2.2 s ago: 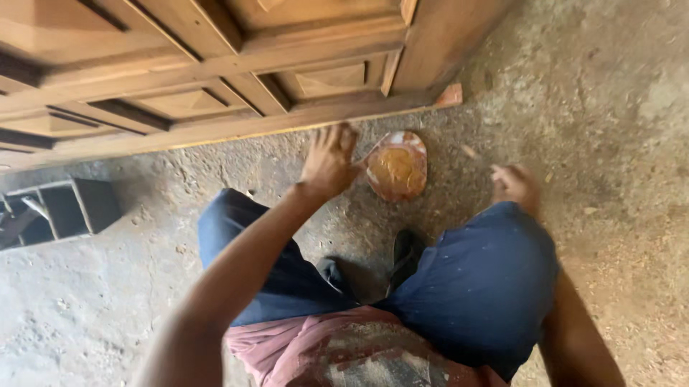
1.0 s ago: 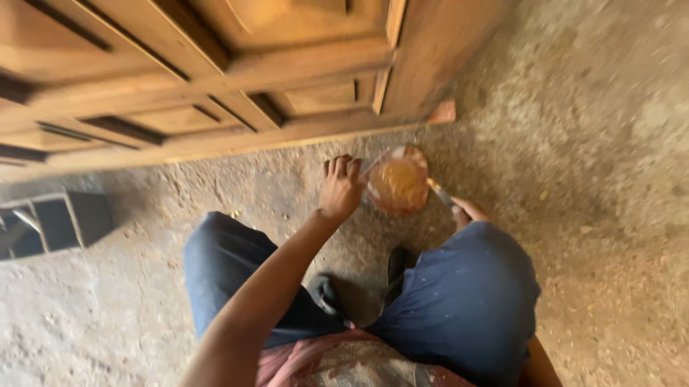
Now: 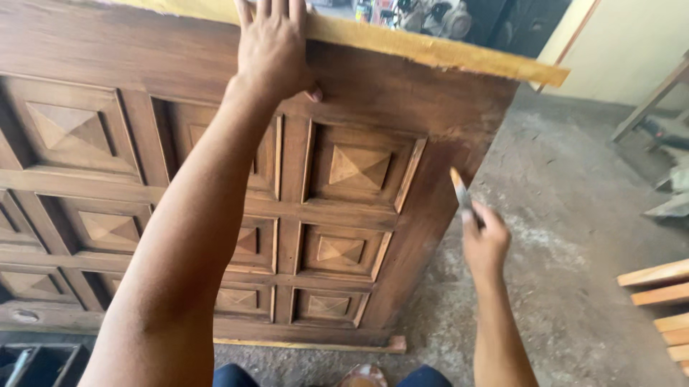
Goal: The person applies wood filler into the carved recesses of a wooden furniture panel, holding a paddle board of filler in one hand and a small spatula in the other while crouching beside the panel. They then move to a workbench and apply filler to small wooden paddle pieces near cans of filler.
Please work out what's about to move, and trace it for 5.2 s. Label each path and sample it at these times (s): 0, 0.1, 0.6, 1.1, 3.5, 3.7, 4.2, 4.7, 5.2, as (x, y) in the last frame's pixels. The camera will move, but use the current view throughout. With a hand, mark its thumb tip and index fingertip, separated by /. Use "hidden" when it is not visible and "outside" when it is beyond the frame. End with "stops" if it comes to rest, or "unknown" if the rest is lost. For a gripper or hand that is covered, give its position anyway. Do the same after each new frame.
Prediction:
wooden paddle board with filler: (363, 378) (363, 378) (363, 378) (363, 378) (363, 378) (363, 378) (409, 384) (537, 297) (595, 246)
small black-handled spatula: (465, 200) (471, 139) (490, 79) (474, 79) (509, 335) (523, 357) outside (577, 334) (622, 294)
left hand: (318, 92)/outside (321, 96)/outside (322, 97)/(299, 9) (325, 96)/(298, 6) unknown
right hand: (465, 210)/(472, 199) (481, 157)/(483, 143) (500, 89)/(488, 78) (493, 90)/(474, 80) (518, 352)/(512, 336) outside outside (599, 355)/(588, 335) (650, 306)/(623, 285)

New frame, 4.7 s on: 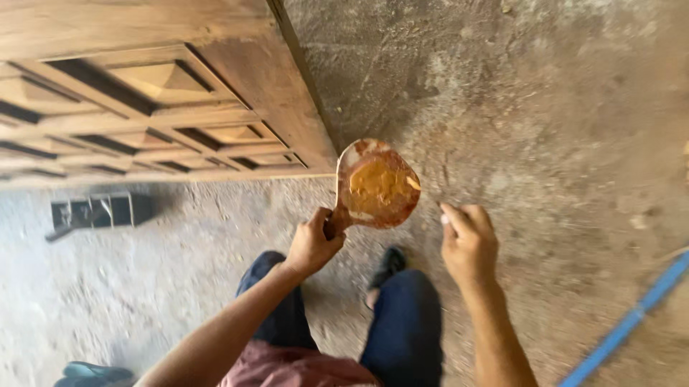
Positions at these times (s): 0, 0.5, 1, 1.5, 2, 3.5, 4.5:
wooden paddle board with filler: (375, 187) (432, 134) (456, 34) (419, 56) (405, 137) (427, 195) (416, 201)
small black-handled spatula: (436, 201) (474, 177) (495, 88) (444, 39) (418, 111) (298, 139) (307, 131)
left hand: (341, 233)/(330, 220) (408, 228)/(391, 216) (464, 161)/(440, 157) (490, 136)/(467, 148) (457, 130)/(447, 146) (415, 187)/(414, 200) (400, 189)/(398, 202)
right hand: (447, 219)/(444, 203) (498, 190)/(478, 169) (514, 78)/(491, 77) (462, 24)/(443, 29) (427, 101)/(418, 110) (305, 121)/(296, 134) (303, 113)/(297, 131)

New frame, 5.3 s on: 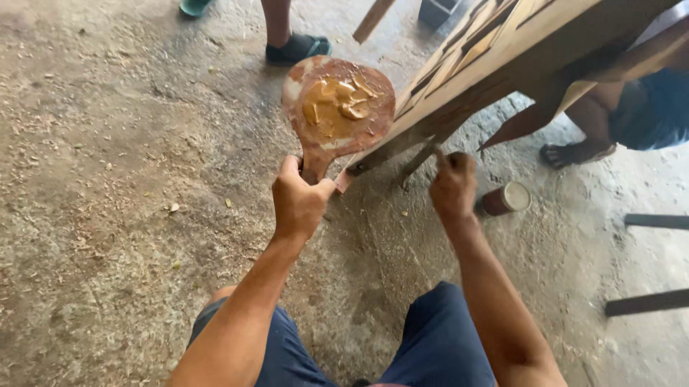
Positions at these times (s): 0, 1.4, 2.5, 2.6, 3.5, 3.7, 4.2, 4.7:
wooden paddle board with filler: (336, 108) (360, 113) (377, 116) (368, 115) (362, 111) (350, 106) (324, 110) (321, 114)
small black-handled spatula: (438, 152) (627, 41) outside outside (638, 17) (642, 41) (526, 84) (462, 130)
left hand: (326, 179)/(312, 170) (352, 171)/(333, 168) (356, 180)/(343, 167) (353, 178)/(339, 167) (352, 177)/(335, 167) (338, 175)/(322, 164) (312, 178)/(297, 169) (310, 180)/(295, 173)
right hand: (453, 162)/(444, 144) (570, 109)/(562, 88) outside outside outside (615, 78)/(611, 55) (504, 131)/(504, 107) (467, 151)/(462, 129)

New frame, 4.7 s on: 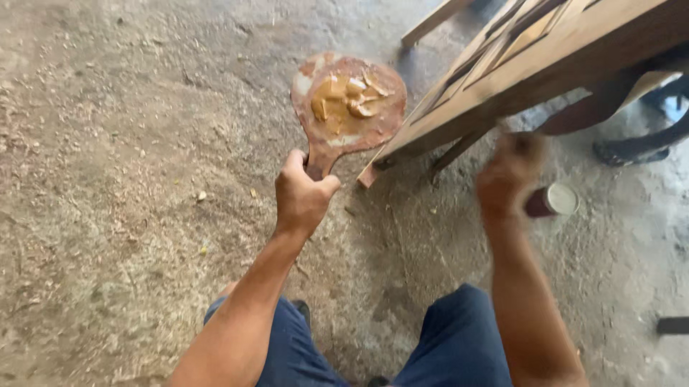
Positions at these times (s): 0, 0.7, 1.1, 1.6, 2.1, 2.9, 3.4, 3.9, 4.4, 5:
wooden paddle board with filler: (347, 106) (345, 113) (344, 113) (346, 108) (352, 108) (354, 105) (354, 104) (356, 104) (356, 103) (364, 103)
small black-handled spatula: (503, 125) (416, 159) (415, 159) (418, 154) (476, 127) (464, 135) (432, 156) (443, 153) (460, 151) (447, 155)
left hand: (333, 176)/(317, 167) (324, 187)/(312, 179) (324, 186)/(309, 175) (328, 178)/(313, 169) (334, 176)/(320, 169) (337, 175)/(323, 168) (339, 174)/(325, 166) (339, 172)/(326, 165) (342, 169)/(328, 158) (349, 166)/(337, 158)
right hand: (507, 148)/(503, 124) (423, 177)/(416, 156) (428, 175)/(420, 154) (438, 167)/(431, 144) (464, 155)/(461, 136) (459, 161)/(457, 141) (447, 168)/(437, 149) (455, 169)/(450, 153) (464, 176)/(456, 156) (457, 176)/(449, 151)

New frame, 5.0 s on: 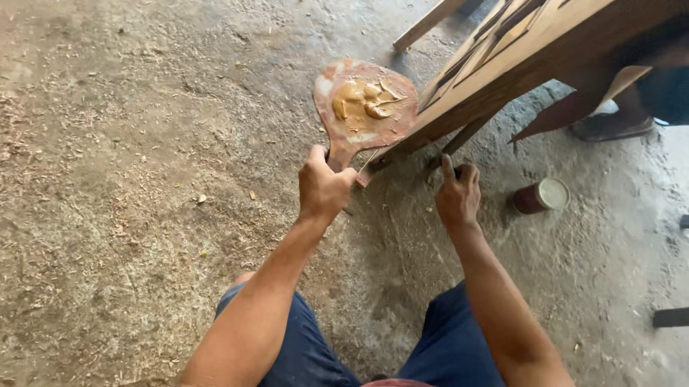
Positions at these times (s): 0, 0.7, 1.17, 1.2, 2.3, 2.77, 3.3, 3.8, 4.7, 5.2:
wooden paddle board with filler: (364, 106) (361, 102) (360, 102) (361, 101) (369, 108) (374, 109) (377, 105) (383, 107) stops
small black-handled spatula: (445, 157) (443, 156) (463, 128) (479, 124) (556, 87) (476, 122) (484, 118) (596, 55) outside outside
left hand: (350, 168)/(337, 161) (350, 164)/(336, 156) (350, 164)/(336, 156) (350, 163)/(335, 156) (352, 166)/(337, 159) (358, 169)/(347, 162) (363, 163)/(347, 156) (368, 163)/(353, 157) stops
right hand: (455, 177)/(446, 152) (456, 170)/(447, 148) (488, 142)/(482, 119) (495, 139)/(490, 117) (536, 124)/(536, 107) (499, 146)/(482, 122) (515, 133)/(504, 108) (603, 86)/(591, 63) outside outside

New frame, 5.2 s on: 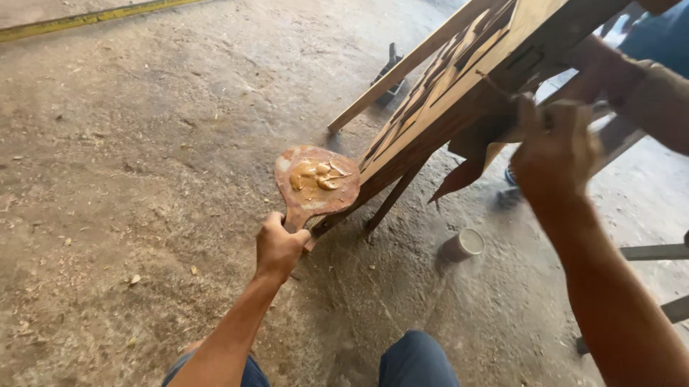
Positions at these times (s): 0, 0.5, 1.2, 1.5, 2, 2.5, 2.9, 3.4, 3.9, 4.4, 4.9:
wooden paddle board with filler: (315, 183) (294, 182) (288, 191) (274, 206) (284, 206) (278, 201) (269, 203) (268, 208) (272, 206) (304, 204) (312, 197)
small black-handled spatula: (512, 98) (367, 235) (374, 219) (351, 227) (348, 239) (350, 241) (343, 238) hidden hidden hidden hidden
left hand: (304, 232)/(292, 226) (284, 237)/(273, 233) (279, 247)/(265, 240) (262, 268)/(249, 263) (270, 263)/(256, 256) (264, 262)/(251, 256) (256, 265)/(244, 260) (253, 269)/(238, 264) (259, 269)/(244, 263) (290, 267)/(276, 255) (296, 261)/(284, 248)
right hand: (552, 108)/(544, 83) (386, 247)/(378, 231) (385, 234)/(380, 217) (358, 238)/(350, 223) (352, 248)/(344, 229) (349, 249)/(341, 230) (335, 252)/(335, 235) (315, 251)/(315, 244) (326, 262)/(321, 253) (385, 267)/(369, 260) (355, 238)/(352, 232)

